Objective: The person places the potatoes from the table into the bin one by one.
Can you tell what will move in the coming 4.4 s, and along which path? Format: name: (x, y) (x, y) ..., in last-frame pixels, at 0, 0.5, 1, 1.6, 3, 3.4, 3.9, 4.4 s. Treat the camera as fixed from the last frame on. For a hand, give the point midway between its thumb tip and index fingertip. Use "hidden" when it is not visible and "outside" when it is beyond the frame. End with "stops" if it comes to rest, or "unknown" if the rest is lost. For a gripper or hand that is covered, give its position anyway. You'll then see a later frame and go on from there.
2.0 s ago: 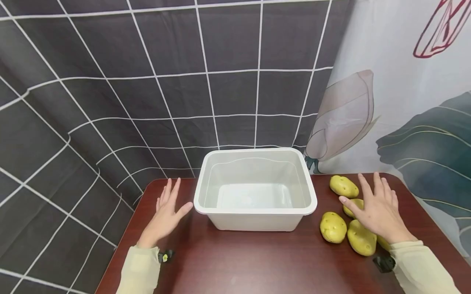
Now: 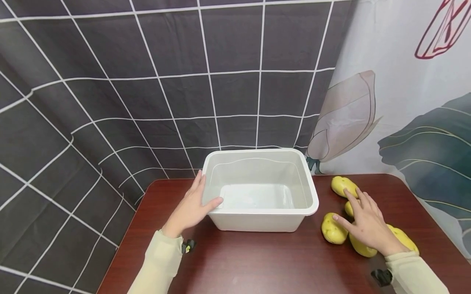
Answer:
right hand: (343, 203) (340, 207) (338, 212) (341, 222) (338, 227) (338, 229) (337, 231) (334, 227)

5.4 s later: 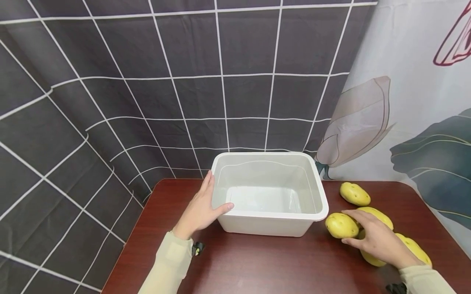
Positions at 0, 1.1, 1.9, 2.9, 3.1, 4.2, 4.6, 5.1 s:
small yellow potato: (341, 225) (349, 219) (350, 213) (354, 203) (356, 201) (344, 193) (340, 190) (334, 187)
right hand: (346, 227) (354, 222) (357, 217) (361, 205) (362, 203) (349, 196) (343, 193) (337, 190)

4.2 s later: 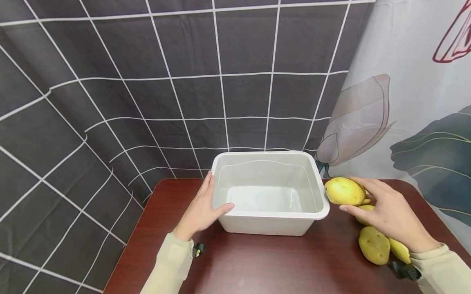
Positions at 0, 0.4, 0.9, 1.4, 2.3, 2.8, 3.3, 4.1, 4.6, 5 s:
small yellow potato: (344, 192) (340, 189) (334, 186) (327, 186) (311, 191) (306, 193) (304, 196) (304, 200) stops
right hand: (349, 195) (343, 192) (337, 189) (331, 188) (316, 193) (312, 194) (309, 195) stops

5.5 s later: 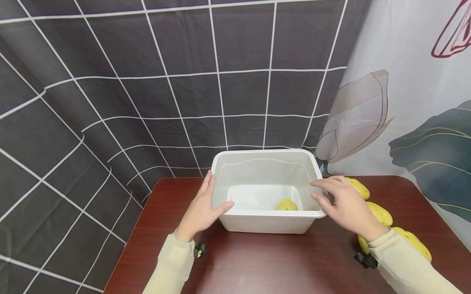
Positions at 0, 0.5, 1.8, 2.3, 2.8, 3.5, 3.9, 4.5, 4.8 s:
right hand: (316, 191) (324, 190) (348, 189) (358, 191) (365, 196) (374, 203) (382, 207) (390, 214) (395, 219)

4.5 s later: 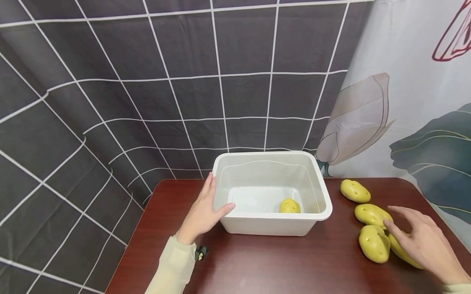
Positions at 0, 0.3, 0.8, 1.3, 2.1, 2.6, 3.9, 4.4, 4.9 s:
right hand: (391, 216) (397, 222) (404, 229) (405, 237) (411, 246) (417, 249) (415, 250) (416, 252) (418, 254)

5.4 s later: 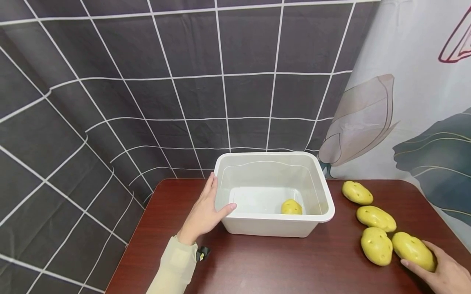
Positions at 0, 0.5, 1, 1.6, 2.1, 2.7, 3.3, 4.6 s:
large long yellow potato: (414, 252) (416, 250) (417, 247) (416, 244) (414, 243) (410, 241) (404, 237) (390, 222)
right hand: (421, 256) (425, 253) (426, 251) (424, 246) (422, 245) (418, 242) (412, 237) (395, 223)

